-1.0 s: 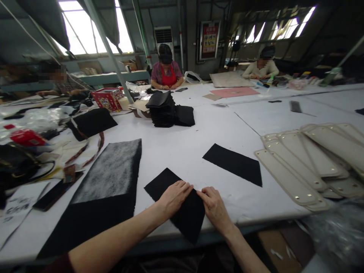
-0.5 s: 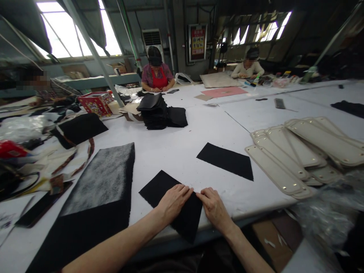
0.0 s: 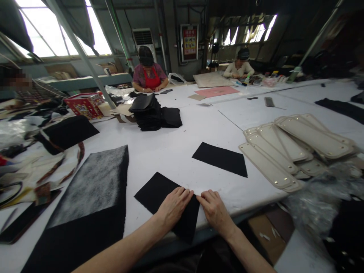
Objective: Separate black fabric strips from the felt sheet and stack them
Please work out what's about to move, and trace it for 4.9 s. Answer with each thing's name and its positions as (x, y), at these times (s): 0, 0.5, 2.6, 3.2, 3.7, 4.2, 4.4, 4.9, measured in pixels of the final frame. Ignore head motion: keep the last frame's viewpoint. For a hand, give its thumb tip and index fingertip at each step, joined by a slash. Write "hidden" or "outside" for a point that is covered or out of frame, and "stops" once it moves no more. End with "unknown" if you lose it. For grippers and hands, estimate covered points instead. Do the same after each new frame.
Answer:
black fabric strip: (168, 206) (168, 206) (224, 160) stops
black fabric strip: (74, 244) (74, 244) (65, 246) (22, 256) (170, 201) (169, 199) (166, 198) (165, 195)
left hand: (185, 202)/(195, 193) (186, 205)/(198, 194) (81, 235)/(87, 240) (47, 241)/(65, 231) (164, 201)/(166, 189) (159, 193)/(162, 187) (156, 191)/(159, 186) (155, 187)/(159, 176)
right hand: (202, 202)/(195, 198) (208, 204)/(200, 194) (115, 225)/(105, 226) (127, 188)/(123, 198) (167, 181)/(169, 181) (168, 178)/(163, 176) (167, 180)/(161, 176) (169, 182)/(159, 177)

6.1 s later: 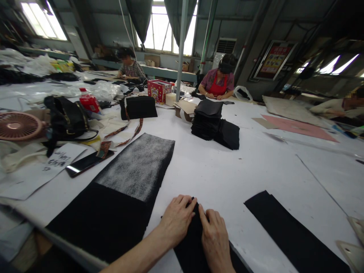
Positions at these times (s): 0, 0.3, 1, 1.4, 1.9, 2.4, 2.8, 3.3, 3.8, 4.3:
black fabric strip: (202, 243) (206, 249) outside outside outside outside outside outside hidden hidden
left hand: (193, 213)/(199, 201) (191, 210)/(197, 197) (191, 217)/(203, 209) (191, 224)/(207, 214) (199, 231)/(214, 222) (209, 241)/(222, 234) (216, 251)/(228, 244) (221, 263)/(239, 257) (229, 272)/(247, 268) outside
right hand: (206, 222)/(199, 206) (207, 222)/(199, 205) (211, 224)/(203, 210) (216, 233)/(208, 218) (225, 246)/(216, 229) (235, 259)/(223, 241) (243, 272)/(230, 253) outside/(239, 268) outside outside

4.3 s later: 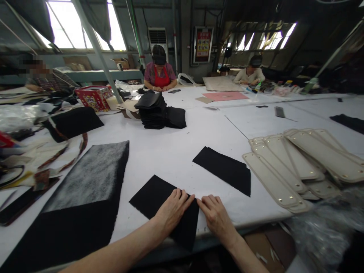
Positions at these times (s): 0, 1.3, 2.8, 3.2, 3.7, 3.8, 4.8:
black fabric strip: (167, 210) (182, 197) (219, 164) stops
black fabric strip: (63, 235) hidden (67, 237) (76, 230) hidden hidden (166, 207)
right hand: (205, 208)/(195, 200) (197, 197)/(191, 191) (156, 188)/(156, 184) (100, 215)/(97, 220) (102, 198)/(102, 206) (119, 181)/(115, 194) (160, 179)/(158, 177)

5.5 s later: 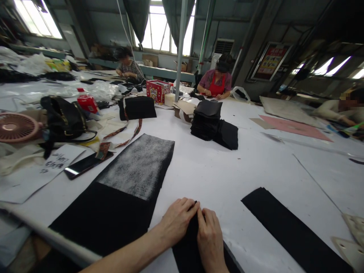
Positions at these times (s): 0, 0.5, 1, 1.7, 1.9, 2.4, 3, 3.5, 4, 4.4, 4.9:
black fabric strip: (199, 246) (197, 243) (203, 251) (204, 264) (204, 267) (202, 264) (206, 259) (203, 267) (205, 268) (208, 269) (210, 271)
left hand: (192, 216)/(201, 206) (191, 214)/(200, 205) (191, 210)/(201, 202) (192, 216)/(203, 205) (195, 217)/(204, 208) (197, 225)/(206, 215) (197, 220)/(210, 211) (201, 225)/(216, 219) (206, 233)/(222, 230) (212, 243)/(229, 240) (219, 253)/(233, 249)
right hand: (202, 220)/(196, 206) (201, 219)/(196, 205) (201, 211)/(196, 201) (212, 226)/(204, 214) (214, 232)/(206, 218) (219, 244)/(210, 228) (218, 234)/(209, 220) (226, 247)/(217, 230) (232, 256)/(223, 239) (239, 266)/(228, 248) outside/(233, 259)

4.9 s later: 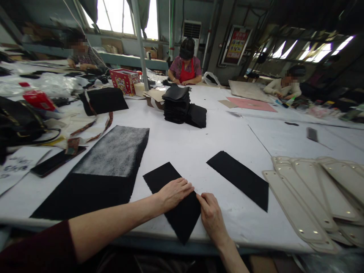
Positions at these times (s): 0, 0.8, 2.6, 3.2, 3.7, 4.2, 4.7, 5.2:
black fabric strip: (174, 200) (173, 200) hidden (236, 176) stops
black fabric strip: (86, 196) (86, 196) (86, 201) (89, 192) (29, 202) (180, 203) (173, 199) (171, 195)
left hand: (186, 194)/(195, 190) (190, 203)/(203, 197) (110, 190)/(109, 188) (54, 183)/(59, 184) (91, 180)/(95, 181) (171, 191)/(176, 184) (165, 181)/(172, 174) (166, 179)/(171, 170)
right hand: (202, 202)/(195, 195) (207, 209)/(200, 201) unknown

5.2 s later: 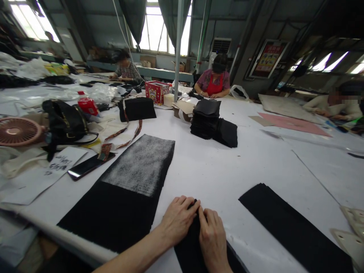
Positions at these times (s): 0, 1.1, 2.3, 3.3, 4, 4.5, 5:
black fabric strip: (202, 244) (201, 243) (203, 249) (202, 252) (204, 253) stops
left hand: (195, 214)/(202, 203) (194, 215)/(200, 202) (193, 209)/(205, 201) (205, 224)/(216, 217) (215, 239)/(228, 234) (223, 251)/(237, 246) (226, 257)/(243, 254)
right hand: (204, 220)/(198, 206) (203, 219)/(197, 206) (214, 221)/(207, 209) (231, 245)/(222, 230) (241, 260)/(230, 243) (248, 270)/(236, 253) outside/(239, 259)

